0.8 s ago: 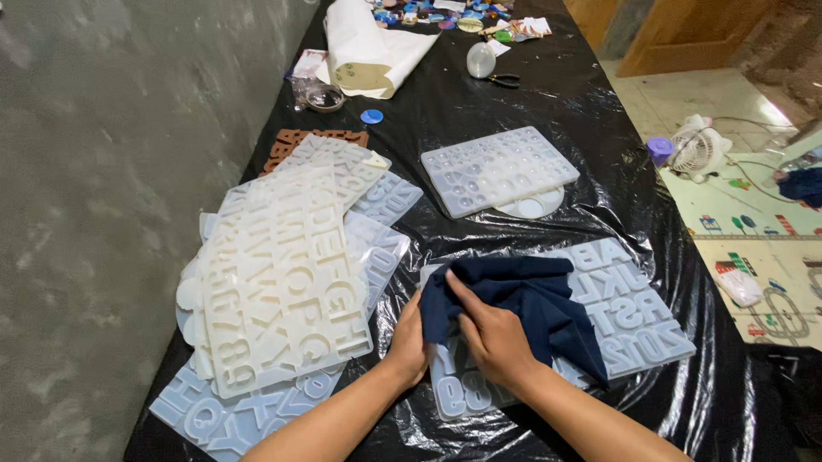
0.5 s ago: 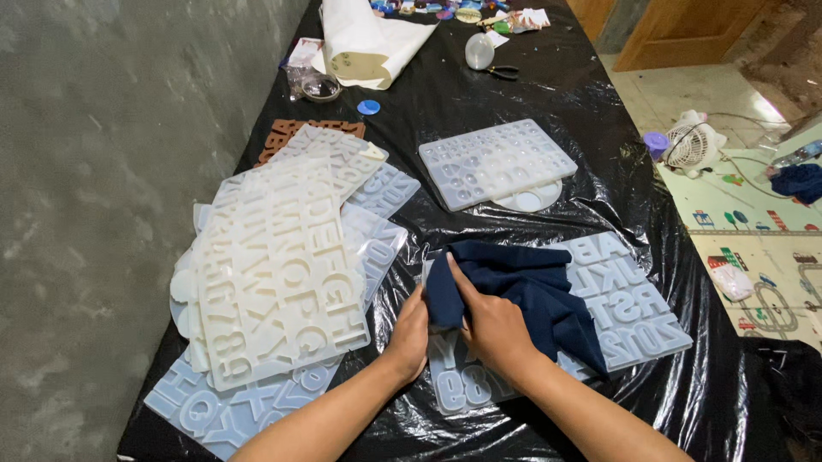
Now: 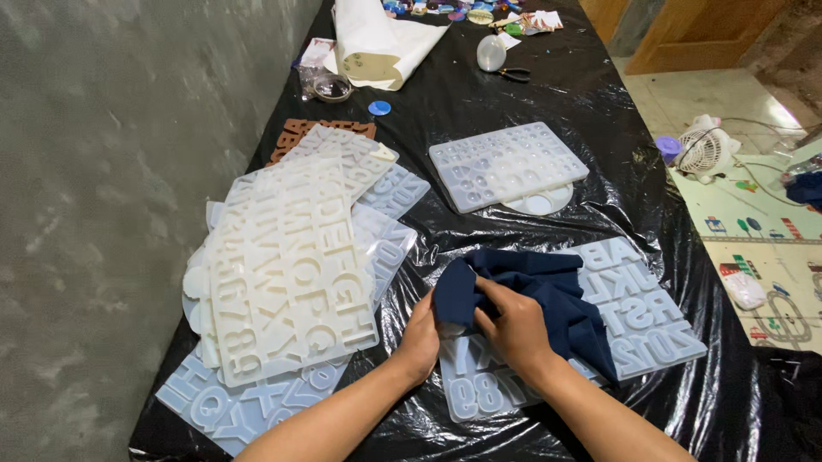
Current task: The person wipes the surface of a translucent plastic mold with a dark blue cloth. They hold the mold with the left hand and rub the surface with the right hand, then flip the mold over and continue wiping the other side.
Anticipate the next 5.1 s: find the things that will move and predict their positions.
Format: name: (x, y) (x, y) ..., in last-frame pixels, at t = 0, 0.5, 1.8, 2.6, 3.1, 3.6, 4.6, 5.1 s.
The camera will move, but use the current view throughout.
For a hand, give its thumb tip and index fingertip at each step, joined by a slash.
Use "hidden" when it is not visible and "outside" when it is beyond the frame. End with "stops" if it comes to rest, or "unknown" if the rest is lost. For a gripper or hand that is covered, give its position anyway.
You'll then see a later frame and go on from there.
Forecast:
dark blue cloth: (529, 298) (526, 297) (531, 295) (541, 293) (540, 294) (533, 295) (571, 275) (550, 290)
left hand: (447, 294)/(465, 285) (436, 291)/(452, 290) (447, 313)/(452, 302) (462, 302)/(468, 291) (458, 301)/(465, 283) (439, 292)/(450, 284) (431, 274)/(461, 274) (432, 278)/(461, 277)
right hand: (476, 307)/(473, 277) (475, 322)/(461, 291) (491, 317)/(472, 276) (488, 299)/(503, 276) (499, 305)/(489, 278) (485, 314)/(471, 274) (528, 267)/(534, 269) (498, 316)/(496, 284)

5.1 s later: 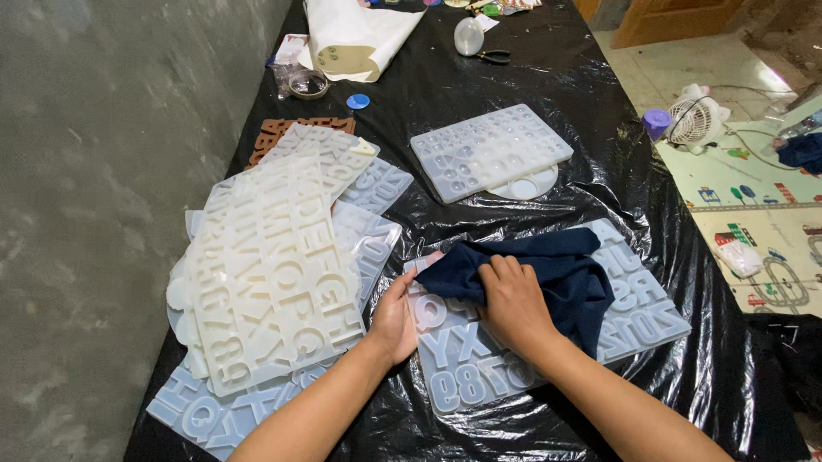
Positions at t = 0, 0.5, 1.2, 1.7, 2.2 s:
dark blue cloth: (537, 276) (538, 274) (564, 246) (537, 269) (544, 264)
left hand: (416, 273)/(445, 270) (410, 269)/(436, 258) (426, 278)/(431, 268) (432, 288)/(428, 279) (429, 292)/(430, 277)
right hand: (487, 305)/(482, 274) (484, 313)/(474, 283) (585, 237)/(579, 235) (499, 293)/(500, 271) (536, 264)/(526, 236)

